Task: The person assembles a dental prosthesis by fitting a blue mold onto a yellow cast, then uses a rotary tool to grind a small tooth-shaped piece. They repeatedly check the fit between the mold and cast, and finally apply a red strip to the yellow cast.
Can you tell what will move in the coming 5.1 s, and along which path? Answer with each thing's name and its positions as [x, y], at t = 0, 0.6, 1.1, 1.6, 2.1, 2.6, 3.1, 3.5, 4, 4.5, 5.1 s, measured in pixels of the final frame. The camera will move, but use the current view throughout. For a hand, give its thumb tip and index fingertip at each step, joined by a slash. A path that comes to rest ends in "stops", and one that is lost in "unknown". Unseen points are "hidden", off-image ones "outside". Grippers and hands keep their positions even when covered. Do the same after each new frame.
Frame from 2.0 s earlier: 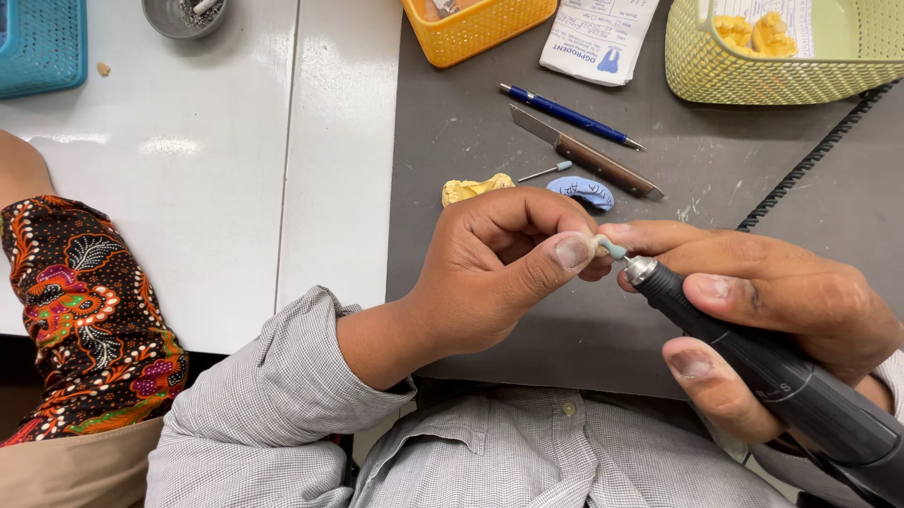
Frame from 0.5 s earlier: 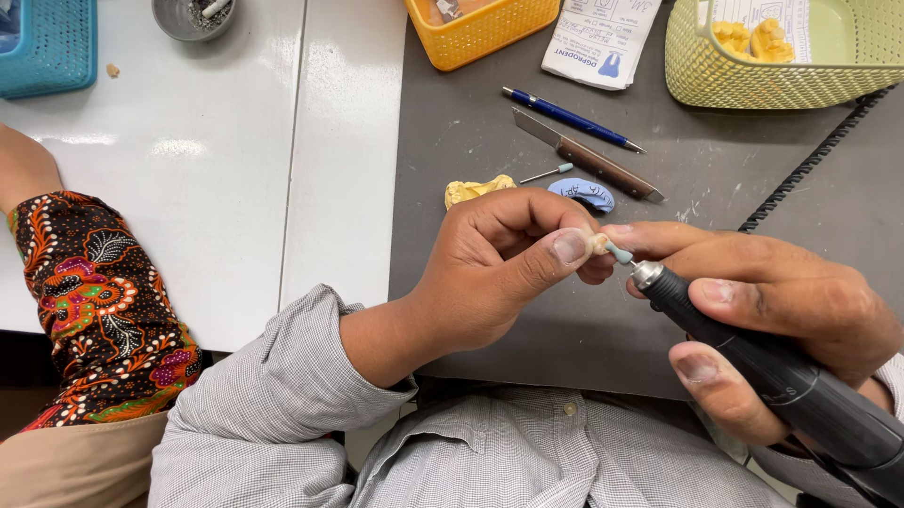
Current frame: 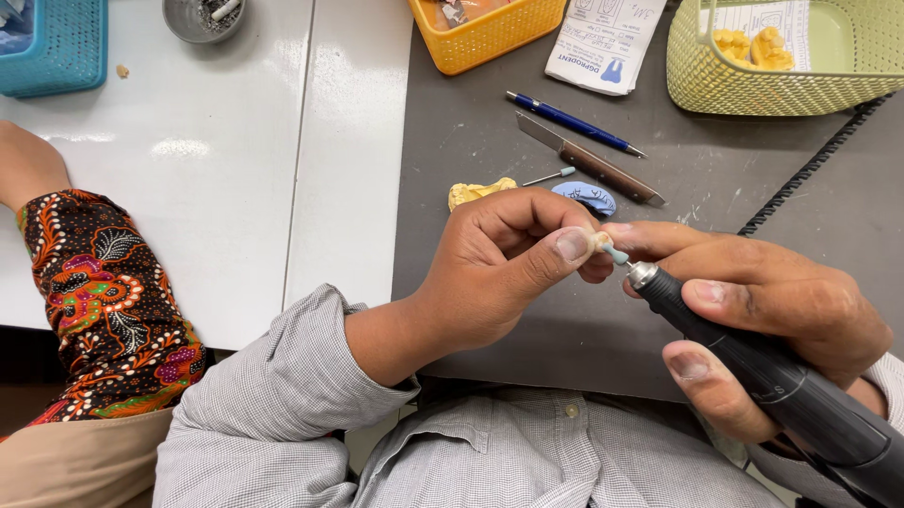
black rotary tool: [781, 382] [776, 383] [778, 383] [772, 384] [780, 380] [770, 380] [767, 380] [769, 377] [766, 378] [777, 379] [763, 376]
right hand: [675, 343]/[703, 285] [673, 347]/[698, 286] [678, 339]/[713, 284] [670, 340]/[702, 284] [681, 340]/[713, 283] [671, 340]/[704, 281] [672, 347]/[691, 286] [675, 349]/[695, 284] [673, 349]/[691, 287] [676, 350]/[688, 287] [665, 352]/[677, 290]

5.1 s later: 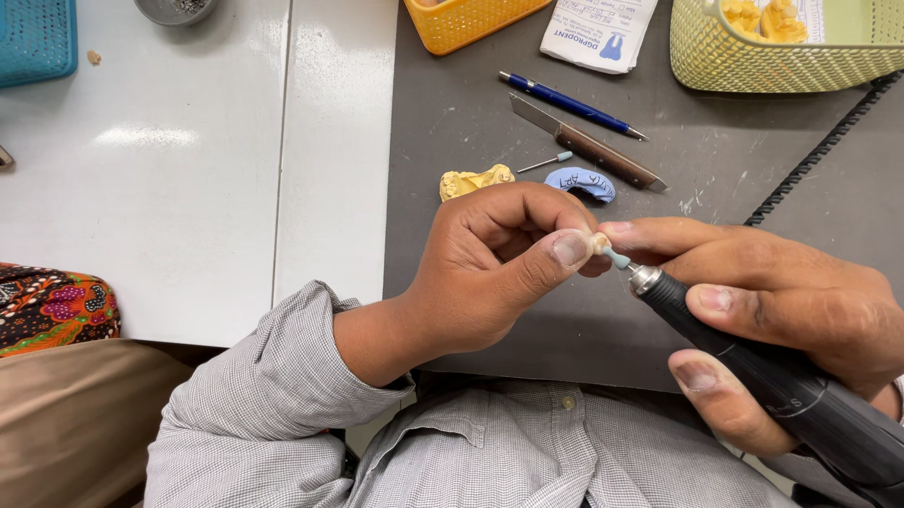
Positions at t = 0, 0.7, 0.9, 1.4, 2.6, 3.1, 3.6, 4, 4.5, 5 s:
right hand: [675, 353]/[694, 291] [683, 350]/[703, 287] [684, 352]/[701, 289] [684, 350]/[698, 291] [685, 344]/[711, 277] [681, 347]/[700, 284] [679, 351]/[699, 284] [684, 350]/[692, 282] [683, 355]/[701, 287] [688, 353]/[707, 286]

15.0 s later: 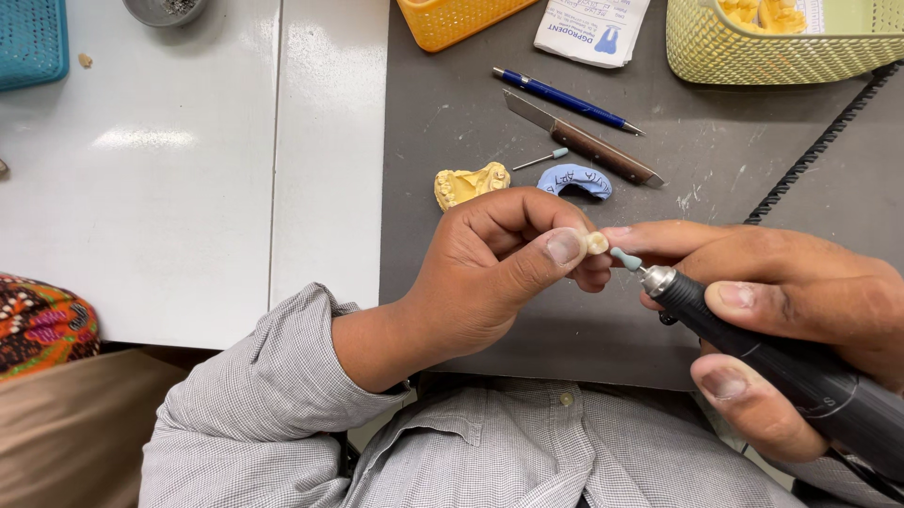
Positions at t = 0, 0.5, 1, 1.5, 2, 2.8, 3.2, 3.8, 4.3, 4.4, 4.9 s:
black rotary tool: [809, 381] [820, 393] [800, 406] [811, 405] [790, 406] [796, 365] [795, 326] [813, 371] [739, 283] [763, 270] [758, 260]
small tooth-shaped crown: [595, 243] [604, 258] [605, 265] [602, 269] [602, 265] [601, 270] [600, 273] [613, 284] [580, 187] [581, 183] [608, 193]
left hand: [565, 240]/[584, 256] [579, 263]/[581, 266] [582, 269]/[575, 278] [579, 272]/[573, 281] [580, 269]/[574, 278] [591, 294]/[589, 266] [603, 275]/[599, 252] [620, 295]/[602, 267] [558, 179]/[563, 190] [562, 180]/[562, 195] [578, 187]/[594, 189]
right hand: [705, 356]/[716, 282] [701, 365]/[704, 289] [693, 370]/[707, 305] [706, 371]/[710, 302] [689, 372]/[701, 307] [710, 349]/[723, 255] [749, 344]/[753, 264] [744, 370]/[752, 284] [757, 253]/[697, 217] [786, 243]/[724, 207] [752, 210]/[736, 174]

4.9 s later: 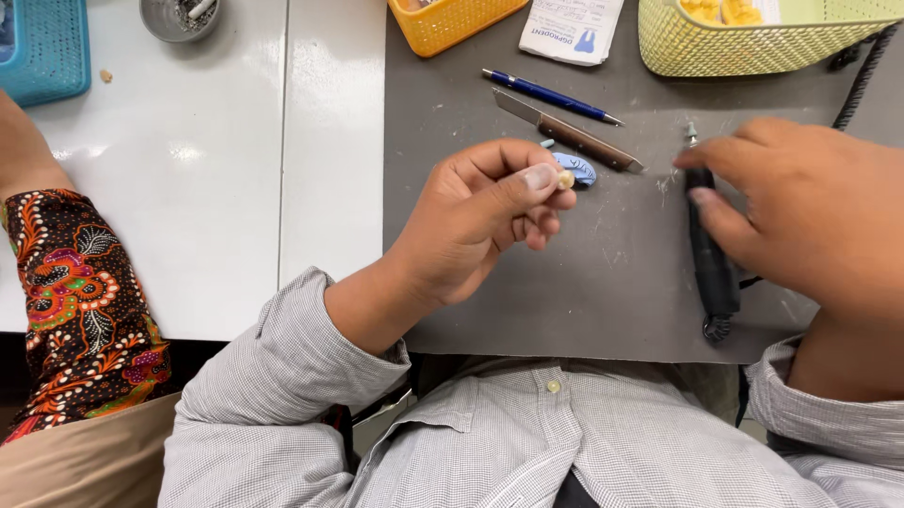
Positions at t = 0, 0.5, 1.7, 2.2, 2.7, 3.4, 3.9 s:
black rotary tool: [709, 237] [693, 140] stops
small tooth-shaped crown: [564, 179] [583, 194] [592, 199] [558, 193] [550, 179] hidden hidden
yellow dental cast: [453, 177] [453, 177] [510, 167] [540, 211] [531, 201] [453, 131] [519, 155]
blue horseshoe-shaped dental mold: [575, 167] [575, 167] [575, 167] hidden hidden [527, 213] [652, 216]
left hand: [537, 175]/[553, 178] [556, 197]/[570, 198] [549, 194]/[500, 123] [577, 233]/[578, 174] [552, 224]/[560, 157] [392, 92]/[460, 43] [504, 186]/[499, 93]
right hand: [700, 195]/[683, 165] [582, 204]/[610, 177] [591, 211]/[615, 191] [568, 203]/[578, 184] [555, 193]/[565, 172] [527, 259]/[551, 190] [642, 271]/[649, 166]

